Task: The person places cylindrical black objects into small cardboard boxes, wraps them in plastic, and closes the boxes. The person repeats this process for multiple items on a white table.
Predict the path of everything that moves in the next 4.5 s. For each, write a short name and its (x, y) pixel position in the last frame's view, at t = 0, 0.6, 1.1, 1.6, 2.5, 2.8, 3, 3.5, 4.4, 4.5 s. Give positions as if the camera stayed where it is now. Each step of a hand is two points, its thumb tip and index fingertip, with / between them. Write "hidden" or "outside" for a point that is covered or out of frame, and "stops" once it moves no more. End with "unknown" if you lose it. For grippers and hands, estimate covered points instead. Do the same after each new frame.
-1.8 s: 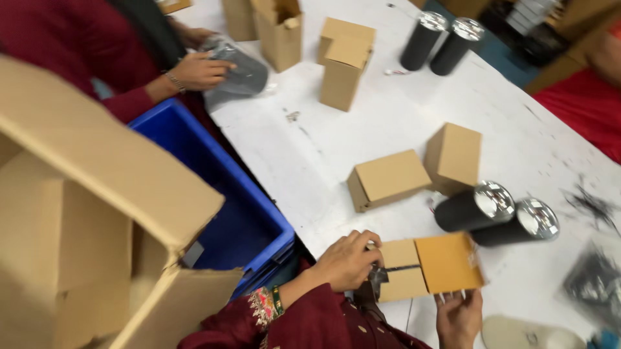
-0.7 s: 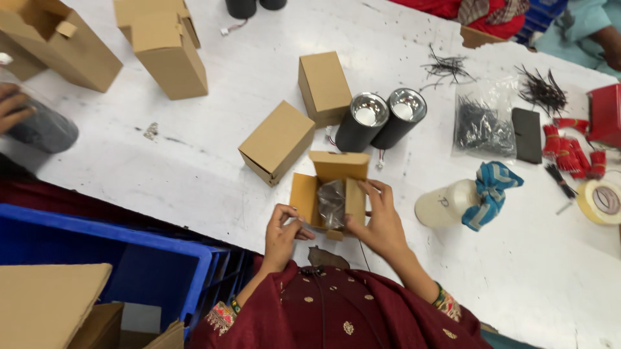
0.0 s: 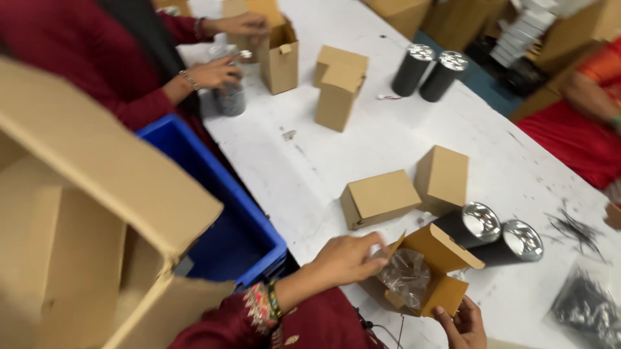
small brown cardboard box: (415, 276) (425, 279) (417, 278) (400, 280) (395, 279) (394, 280) (394, 276) (389, 278) (385, 271) (384, 269)
clear plastic bag: (406, 274) (415, 292) (394, 297) (389, 292) (383, 286) (397, 288) (393, 287) (391, 287) (372, 290) (369, 287)
black cylindrical lamp: (468, 226) (468, 226) (468, 226) (468, 226) (468, 226) (468, 226) (468, 226) (464, 227) (454, 318) (433, 314)
left hand: (380, 263)/(378, 254) (403, 289)/(410, 281) (394, 297)/(395, 294) (388, 276)/(398, 264) (387, 262)/(386, 254) (377, 294)/(391, 265) (371, 286)/(385, 265) (378, 273)/(376, 270) (390, 260)/(387, 258) (388, 259)/(385, 257)
right hand: (439, 303)/(453, 284) (449, 304)/(480, 285) (407, 298)/(411, 284) (397, 310)/(398, 301) (379, 303)/(386, 288) (426, 293)/(442, 279) (444, 269)/(472, 268) (426, 220)/(485, 239) outside/(495, 318) outside/(454, 303)

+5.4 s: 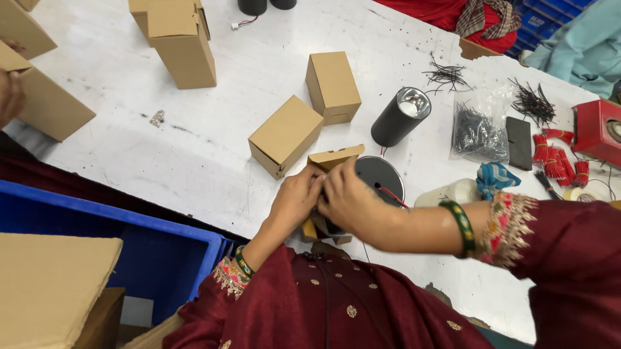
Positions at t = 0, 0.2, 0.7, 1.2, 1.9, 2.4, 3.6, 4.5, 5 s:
small brown cardboard box: (325, 199) (336, 189) (337, 187) (340, 184) (335, 176) (336, 183) (330, 183) (323, 172) (319, 170)
clear plastic bag: (323, 221) (332, 198) (326, 191) (329, 191) hidden hidden hidden hidden hidden
black cylindrical lamp: (374, 186) (385, 177) (341, 183) (341, 183) (341, 183) (353, 194) (357, 192) (349, 180) (343, 177)
left hand: (322, 177)/(320, 175) (325, 184)/(326, 186) (320, 174)/(316, 176) (318, 182)/(317, 170) (358, 207)/(363, 199) (350, 196)/(350, 192) (343, 169)/(343, 162) (333, 159)/(339, 152) (327, 156)/(333, 146)
right hand: (346, 209)/(329, 184) (367, 202)/(358, 175) (363, 165)/(357, 116) (387, 189)/(387, 179) (368, 207)/(368, 199) (374, 203)/(373, 198) (358, 174)/(362, 174) (345, 179)/(354, 151) (349, 179)/(352, 154)

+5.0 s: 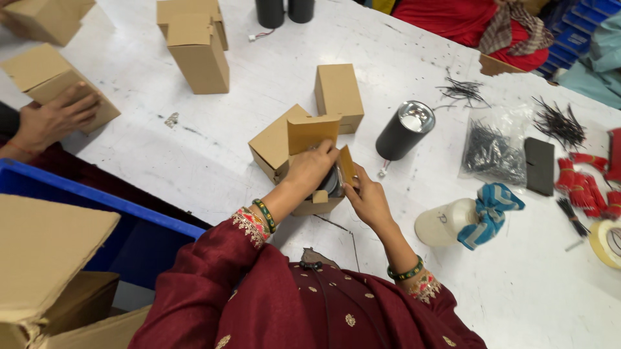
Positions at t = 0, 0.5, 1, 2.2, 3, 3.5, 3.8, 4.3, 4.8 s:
small brown cardboard box: (316, 174) (314, 178) (319, 177) (316, 180) (315, 186) (315, 187) (316, 192) stops
black cylindrical lamp: (329, 179) (326, 182) (336, 190) (329, 191) (313, 192) (313, 178) (312, 185) (313, 200) hidden
left hand: (325, 162)/(332, 152) (325, 162)/(328, 158) (329, 180)/(329, 172) (332, 182)/(328, 179) (311, 182)/(319, 177) (312, 180)/(300, 151) (307, 192)/(304, 163) (309, 184)/(311, 176) (312, 218)/(315, 206)
right hand: (345, 186)/(351, 161) (348, 186)/(351, 167) (347, 192)/(352, 173) (345, 198)/(353, 174) (323, 212)/(327, 180) (318, 211)/(329, 188) (321, 216)/(324, 203) (320, 226)/(327, 216) (325, 235)/(332, 232)

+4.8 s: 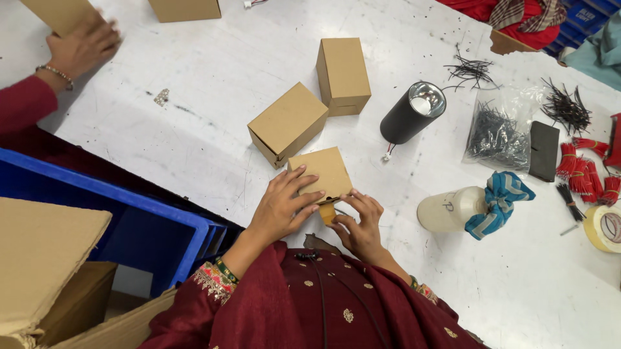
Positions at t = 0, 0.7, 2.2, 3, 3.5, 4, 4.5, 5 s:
small brown cardboard box: (320, 179) (319, 178) (282, 40) outside outside stops
small brown cardboard box: (343, 76) (343, 76) (343, 76) (343, 76) (344, 81) (362, 197) (363, 182) (355, 200)
left hand: (317, 208)/(320, 195) (314, 202)/(320, 195) (334, 108)/(301, 44) outside (348, 88)/(341, 61) (343, 170)/(354, 156) (342, 172)/(349, 160) (306, 172)/(308, 165)
right hand: (329, 224)/(337, 221) (328, 212)/(326, 200) (396, 204)/(420, 190) (361, 293)/(361, 294) (330, 201)/(334, 195) (335, 206)/(382, 174) (343, 223)/(388, 187) (348, 235)/(375, 188)

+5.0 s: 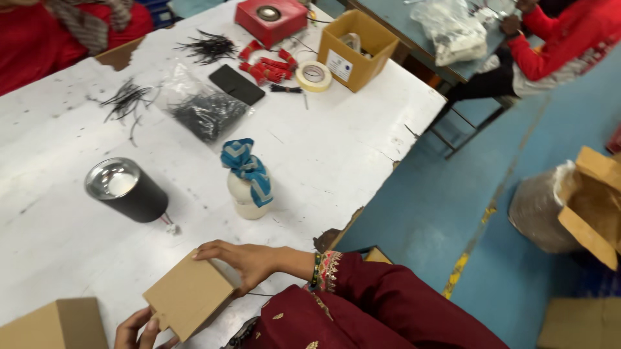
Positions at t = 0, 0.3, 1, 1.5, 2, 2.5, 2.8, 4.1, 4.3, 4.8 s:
small brown cardboard box: (191, 296) (193, 297) (193, 300) (190, 302) (189, 299) (205, 302) (204, 306) (198, 286) (193, 288) (185, 300)
left hand: (153, 317)/(148, 310) (164, 314)/(151, 302) (203, 304)/(186, 289) (203, 308)/(187, 290) (193, 310)/(178, 299) (214, 334)/(200, 322) (214, 335)/(199, 328) (182, 314)/(164, 302) (171, 321)/(166, 303) (185, 331)/(173, 306)
right hand: (236, 300)/(196, 257) (238, 300)/(197, 258) (224, 323)/(174, 283) (222, 325)/(182, 289) (207, 316)/(191, 287) (238, 287)/(217, 248) (236, 308)/(209, 276) (230, 262)/(237, 208) (213, 293)/(201, 236) (193, 282)/(191, 242)

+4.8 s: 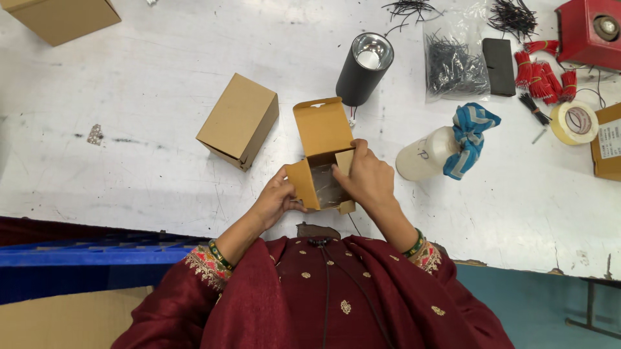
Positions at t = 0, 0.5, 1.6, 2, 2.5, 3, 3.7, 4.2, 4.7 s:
clear plastic bag: (327, 184) (327, 184) (329, 166) (331, 161) (341, 175) (357, 180) (335, 176) (325, 186) (317, 184)
left hand: (296, 188)/(303, 167) (290, 187)/(293, 167) (328, 132)/(326, 128) (310, 128)/(308, 121) (334, 176)/(336, 173) (345, 182)/(346, 177) (323, 195)/(324, 192) (308, 201)/(308, 198) (307, 200)/(308, 198)
right hand: (333, 168)/(357, 142) (370, 160)/(356, 158) (346, 175)/(359, 155) (361, 155)/(353, 151) (359, 153)/(358, 148) (381, 159)/(375, 154) (346, 161)/(339, 156) (371, 118)/(383, 108) (343, 79)/(388, 50)

